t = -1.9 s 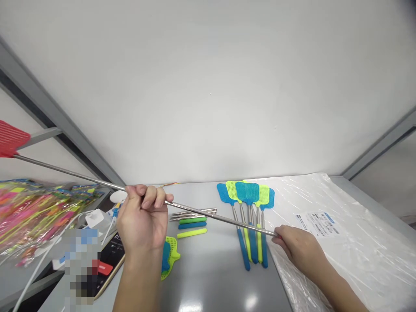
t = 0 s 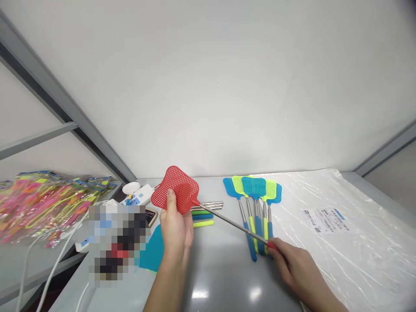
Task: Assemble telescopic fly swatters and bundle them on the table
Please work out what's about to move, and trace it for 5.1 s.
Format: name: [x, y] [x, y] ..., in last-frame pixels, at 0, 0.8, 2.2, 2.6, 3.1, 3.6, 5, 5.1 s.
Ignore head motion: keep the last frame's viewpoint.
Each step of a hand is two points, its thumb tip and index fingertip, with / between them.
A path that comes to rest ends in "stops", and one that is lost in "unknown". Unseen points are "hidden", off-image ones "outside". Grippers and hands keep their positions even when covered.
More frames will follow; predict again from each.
red telescopic fly swatter: [218, 215] [220, 214] [262, 205] [265, 205] [264, 205] [261, 205] [262, 212] [262, 212]
blue mesh swatter head: [153, 249] [153, 249] [153, 249] [153, 249] [153, 249] [153, 249] [163, 249] [163, 249]
left hand: [171, 189]/[174, 184] [188, 192]/[194, 193] [252, 228]/[257, 228] [252, 230]/[258, 232] [254, 232]/[260, 233] [250, 228]/[256, 228] [171, 258]/[173, 246] [177, 259]/[173, 244]
right hand: [272, 248]/[268, 251] [273, 252]/[268, 251] [268, 217]/[268, 223] [264, 218]/[264, 211] [265, 218]/[263, 211] [264, 220]/[263, 212] [205, 199]/[206, 199] [205, 204]/[205, 201]

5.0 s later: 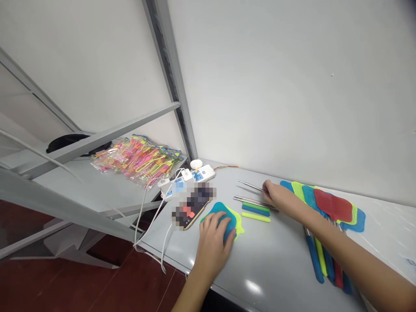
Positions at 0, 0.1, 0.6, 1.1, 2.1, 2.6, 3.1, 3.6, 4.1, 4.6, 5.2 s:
green mesh swatter head: hidden hidden hidden [228, 234] [252, 248] [260, 251] [278, 250] [255, 229] [253, 219] [255, 218] [257, 222]
green handle grip: [255, 205] [255, 205] [249, 207] [237, 209] [273, 258] [280, 251] [317, 267] [295, 268] [322, 269] [329, 277] [303, 267]
telescopic metal rod: [254, 187] [253, 189] [247, 203] [231, 215] [268, 275] [275, 258] [307, 254] [300, 259] [349, 275] [360, 295] [306, 264]
blue mesh swatter head: [218, 220] [218, 220] [220, 223] [213, 219] [221, 213] [220, 212] [221, 216] [222, 213] stops
yellow mesh swatter head: [235, 222] [235, 222] [235, 222] [235, 222] [234, 226] [237, 225] [227, 228] stops
left hand: [232, 230]/[234, 222] [236, 234]/[234, 220] [239, 242]/[237, 228] [215, 234]/[217, 224] [238, 226]/[239, 221] [242, 225]/[239, 220] [246, 242]/[250, 240] [270, 246]/[269, 259] [281, 234]/[276, 245] [281, 235]/[276, 247] [285, 243]/[288, 249]
right hand: [265, 192]/[264, 192] [264, 196]/[262, 193] [254, 206]/[258, 209] [243, 221]/[244, 216] [285, 266]/[278, 262] [291, 263]/[293, 257] [313, 272]/[314, 274] [288, 273]/[290, 278] [328, 269]/[305, 261] [324, 276]/[314, 272] [302, 271]/[294, 262]

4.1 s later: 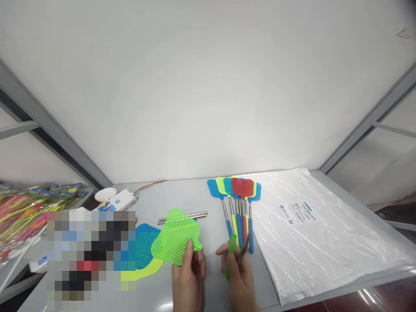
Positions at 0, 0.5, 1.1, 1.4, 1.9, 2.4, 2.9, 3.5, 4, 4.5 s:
green mesh swatter head: [176, 237] [179, 236] [177, 240] [178, 239] [185, 233] [178, 220] [193, 225] [194, 236] [193, 243] [193, 243]
green handle grip: [231, 254] [230, 261] [215, 265] [212, 271] [215, 269] [203, 266] [192, 268] [194, 273] [191, 276] [191, 275]
telescopic metal rod: [244, 248] [245, 262] [215, 259] [214, 266] [216, 260] [216, 252] [237, 247] [219, 233] [231, 237] [217, 245]
left hand: [193, 243]/[193, 256] [193, 244]/[194, 257] [191, 251]/[201, 254] [191, 252]/[200, 257] [201, 250]/[208, 255] [193, 239]/[202, 238] [193, 246]/[204, 248] [197, 253]/[211, 259] [195, 280]/[201, 277] [186, 281]/[195, 293]
right hand: [230, 253]/[219, 255] [224, 263]/[219, 264] [211, 270]/[206, 264] [209, 277]/[202, 268] [211, 274]/[207, 276] [211, 265]/[212, 254] [230, 243]/[220, 257] [204, 239]/[206, 253] [216, 241]/[216, 253] [216, 218]/[208, 244]

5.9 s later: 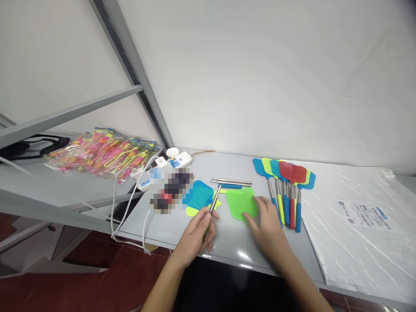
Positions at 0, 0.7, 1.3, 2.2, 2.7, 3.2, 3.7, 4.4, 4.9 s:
green mesh swatter head: [242, 203] [280, 186] [288, 189] [288, 188] [285, 189] [278, 182] [283, 189] [327, 164] [312, 167]
green handle grip: hidden hidden hidden hidden hidden hidden [229, 255] [224, 263] [220, 269]
telescopic metal rod: [213, 206] [242, 214] [253, 214] [252, 215] [253, 217] [249, 212] [255, 219] [264, 204] [269, 210]
left hand: [211, 214]/[216, 219] [240, 220]/[240, 231] [249, 220]/[251, 228] [247, 219]/[252, 227] [248, 221]/[252, 230] [247, 216]/[251, 227] [251, 228]/[250, 240] [240, 224]/[238, 235] [256, 225]/[258, 239]
right hand: [247, 213]/[252, 197] [279, 186]/[276, 182] [290, 190]/[287, 183] [289, 190]/[286, 183] [284, 191]/[279, 186] [275, 186]/[272, 190] [266, 200]/[258, 206] [286, 187]/[277, 188] [285, 187]/[274, 192]

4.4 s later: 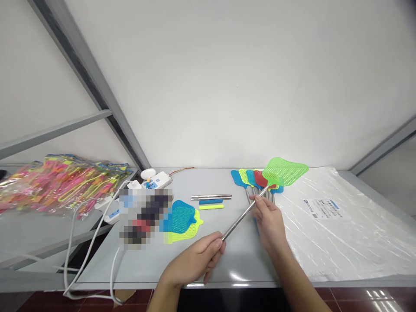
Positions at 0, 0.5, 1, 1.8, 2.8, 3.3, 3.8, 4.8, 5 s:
green mesh swatter head: [285, 172] [274, 176] [280, 163] [339, 153] [371, 190] [353, 186] [353, 194] [293, 202] [268, 202]
green handle grip: [208, 290] [204, 299] hidden hidden [182, 213] [179, 223] [157, 225] [174, 225] [150, 232]
telescopic metal rod: [242, 217] [247, 221] [245, 221] [265, 218] [276, 200] [268, 203] [252, 208] [227, 214] [207, 217]
left hand: [221, 242]/[222, 254] [236, 240]/[240, 254] [222, 264]/[222, 260] unknown
right hand: [258, 197]/[252, 199] [257, 197]/[250, 203] [266, 192]/[257, 198] [286, 194]/[277, 198] [271, 198]/[265, 196] [268, 199]/[266, 202] [287, 197]/[273, 199] [267, 201]/[253, 197] [270, 202]/[262, 202]

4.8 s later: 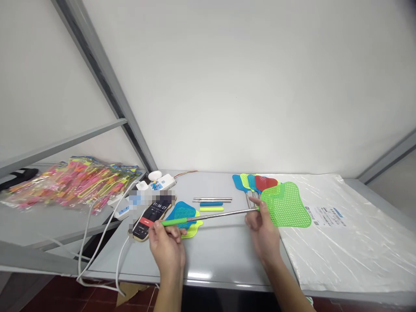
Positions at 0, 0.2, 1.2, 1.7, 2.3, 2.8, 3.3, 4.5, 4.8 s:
green mesh swatter head: [286, 205] [262, 204] [286, 204] [294, 211] [290, 220] [262, 206] [267, 200] [249, 168] [246, 174]
green handle grip: [174, 222] [153, 226] [179, 219] [183, 220] [190, 220] [198, 225] [206, 233] hidden hidden
telescopic metal rod: [223, 214] [204, 216] [228, 212] [231, 216] [235, 220] [228, 216] [234, 218] [256, 192] [252, 195]
left hand: [159, 221]/[164, 226] [140, 225]/[145, 229] [164, 218]/[172, 218] [168, 217]/[176, 219] [177, 217]/[186, 218] [189, 220]/[194, 224] [203, 224]/[203, 237] [265, 213]/[266, 222] [258, 209]/[260, 220]
right hand: [262, 204]/[249, 200] [266, 206]/[258, 205] [271, 208]/[275, 220] [267, 211]/[267, 224] [261, 212]/[262, 217] [257, 211]/[253, 215] [261, 203]/[262, 208] [260, 196]/[258, 206] [254, 199]/[252, 198]

